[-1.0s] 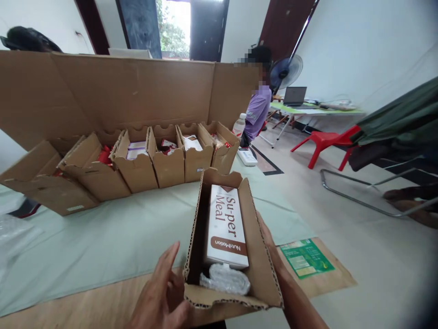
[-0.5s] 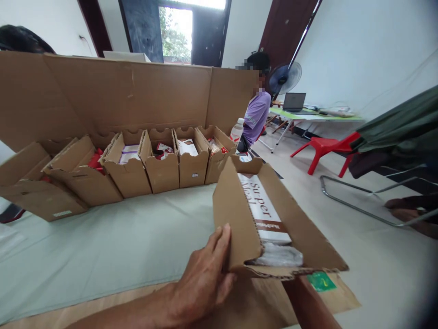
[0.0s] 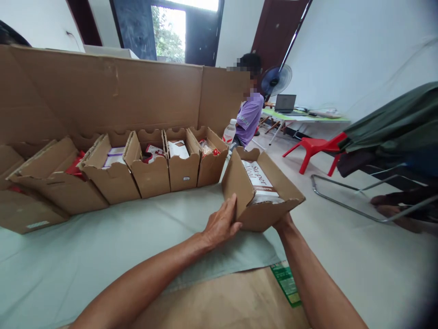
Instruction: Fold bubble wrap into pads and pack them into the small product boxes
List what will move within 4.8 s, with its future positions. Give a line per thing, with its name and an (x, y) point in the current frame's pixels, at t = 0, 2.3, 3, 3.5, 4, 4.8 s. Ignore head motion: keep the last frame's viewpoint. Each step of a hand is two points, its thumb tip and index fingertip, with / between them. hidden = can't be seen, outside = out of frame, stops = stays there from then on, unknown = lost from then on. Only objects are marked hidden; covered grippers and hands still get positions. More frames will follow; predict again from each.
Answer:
cardboard box with Super Meal carton: (259, 190) (228, 149) stops
cardboard box with red snack bag: (211, 156) (208, 154) (216, 205) (228, 278) (113, 202) (128, 189)
left hand: (237, 226)/(236, 194) (131, 275)/(139, 247) (140, 272)/(142, 239) (161, 273)/(164, 262) (90, 245)/(89, 221) (6, 280)/outside

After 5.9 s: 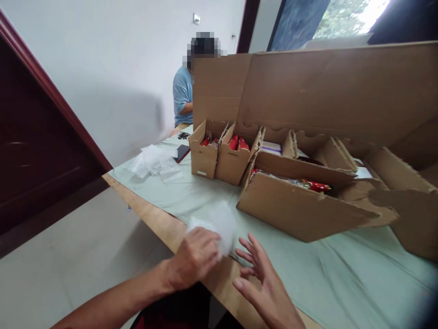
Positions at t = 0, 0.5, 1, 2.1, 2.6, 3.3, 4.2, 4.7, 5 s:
long bubble wrap sheet: (212, 227) (251, 243) (269, 267) (211, 235) (179, 198) stops
short bubble wrap sheet: hidden hidden hidden hidden (162, 163) (169, 160) (178, 160) (270, 264) (293, 273)
left hand: (217, 252)/(219, 258) (192, 215)/(183, 218) (196, 229)/(203, 209) (167, 197)/(170, 194) (158, 171)/(157, 165) (164, 157)/(157, 160) (182, 161)/(182, 164) (236, 241)/(245, 219) (260, 267)/(254, 232)
right hand: (238, 272)/(247, 233) (296, 263)/(293, 261) (370, 325)/(377, 316) (276, 270)/(268, 260) (240, 247)/(236, 243) (241, 250)/(235, 248) (243, 249)/(237, 248) (281, 269)/(267, 258) (321, 287)/(308, 285)

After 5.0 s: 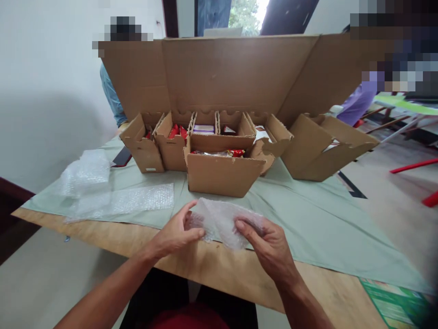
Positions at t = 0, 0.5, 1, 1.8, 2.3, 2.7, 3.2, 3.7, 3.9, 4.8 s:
short bubble wrap sheet: (222, 221) (224, 228) (213, 230) (224, 252) (216, 235) (227, 240) (227, 240) (228, 236) (229, 230) (230, 230)
left hand: (202, 229)/(200, 203) (196, 209)/(194, 205) (196, 210)/(194, 205) (190, 235)/(188, 206) (195, 237)/(198, 216) (206, 250)/(205, 221) (200, 248)/(200, 224) (186, 254)/(203, 241) (193, 229)/(195, 230) (192, 219)/(190, 223)
right hand: (236, 222)/(233, 225) (264, 228)/(262, 218) (243, 227)/(238, 231) (232, 215)/(234, 226) (231, 228)/(223, 218) (258, 240)/(261, 218) (271, 259)/(269, 233) (281, 259)/(272, 260) (276, 265)/(272, 235) (264, 231)/(268, 235)

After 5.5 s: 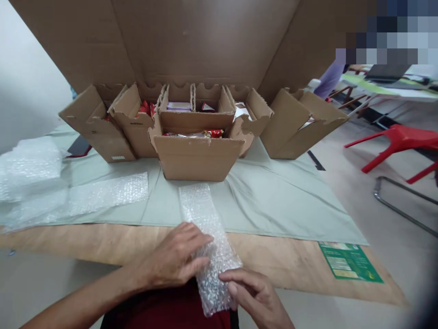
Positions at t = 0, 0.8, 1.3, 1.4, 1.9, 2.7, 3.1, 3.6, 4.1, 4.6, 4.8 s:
short bubble wrap sheet: (209, 247) (196, 220) (194, 221) (194, 220) (195, 222) (193, 222) (207, 235) (277, 145) hidden hidden hidden
left hand: (206, 249)/(214, 238) (190, 253)/(193, 242) (179, 235)/(186, 226) (178, 232)/(184, 223) (183, 241)/(189, 233) (191, 230)/(197, 223) (197, 245)/(203, 239) (167, 159)/(178, 156) (166, 163)/(177, 159) (159, 157)/(145, 135) (177, 153)/(169, 141)
right hand: (229, 281)/(218, 279) (215, 250)/(202, 238) (213, 232)/(207, 220) (216, 237)/(210, 227) (208, 232)/(197, 229) (199, 235)/(193, 228) (210, 232)/(208, 221) (281, 154)/(285, 145) (225, 150)/(220, 156) (266, 141)/(264, 138) (231, 162)/(233, 150)

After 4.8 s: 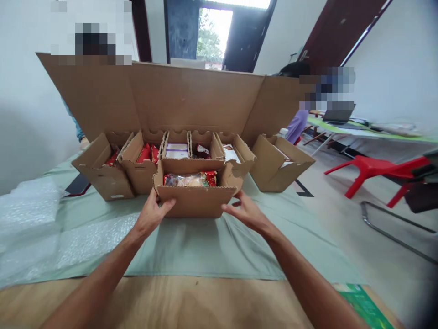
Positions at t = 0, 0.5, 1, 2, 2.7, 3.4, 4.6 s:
cardboard box with red snack bag: (196, 189) (177, 220) (198, 244) (309, 214) (276, 187) (261, 170) (253, 164)
cardboard box with white carton: (235, 154) (235, 154) (235, 154) (235, 154) (235, 154) (235, 154) (300, 252)
short bubble wrap sheet: hidden (213, 224) (228, 261) hidden hidden hidden hidden
left hand: (174, 197)/(166, 183) (150, 239)/(141, 227) (154, 256)/(153, 235) (194, 249)/(197, 232) (194, 254)/(201, 244) (194, 255)/(201, 246) (196, 249)/(200, 229)
right hand: (223, 204)/(224, 191) (219, 237)/(219, 225) (237, 287)/(244, 232) (303, 239)/(366, 232) (270, 203)/(310, 197) (250, 201)/(258, 186) outside/(390, 294)

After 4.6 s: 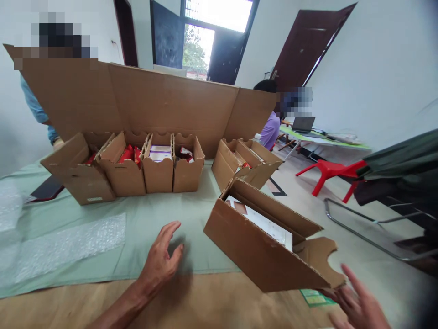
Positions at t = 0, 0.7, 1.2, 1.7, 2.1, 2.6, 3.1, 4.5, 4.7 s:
cardboard box with white carton: (268, 238) (183, 192) (179, 183) stops
long bubble wrap sheet: (60, 247) (60, 247) (60, 247) (60, 247) (60, 247) (72, 243) (170, 261) (172, 263) (172, 264)
left hand: (177, 243)/(181, 224) (155, 216)/(147, 198) (151, 218)/(138, 200) (156, 220)/(147, 199) (117, 270)/(127, 248) (53, 297)/(67, 280) (124, 287)/(133, 271) (161, 271)/(167, 246) (157, 279)/(155, 244)
right hand: (320, 298)/(333, 264) (209, 208)/(208, 198) (233, 192)/(237, 186) (212, 215)/(212, 206) (153, 241)/(146, 239) (132, 228)/(128, 231) (222, 267)/(223, 268) (178, 257)/(172, 235) (182, 260)/(181, 235)

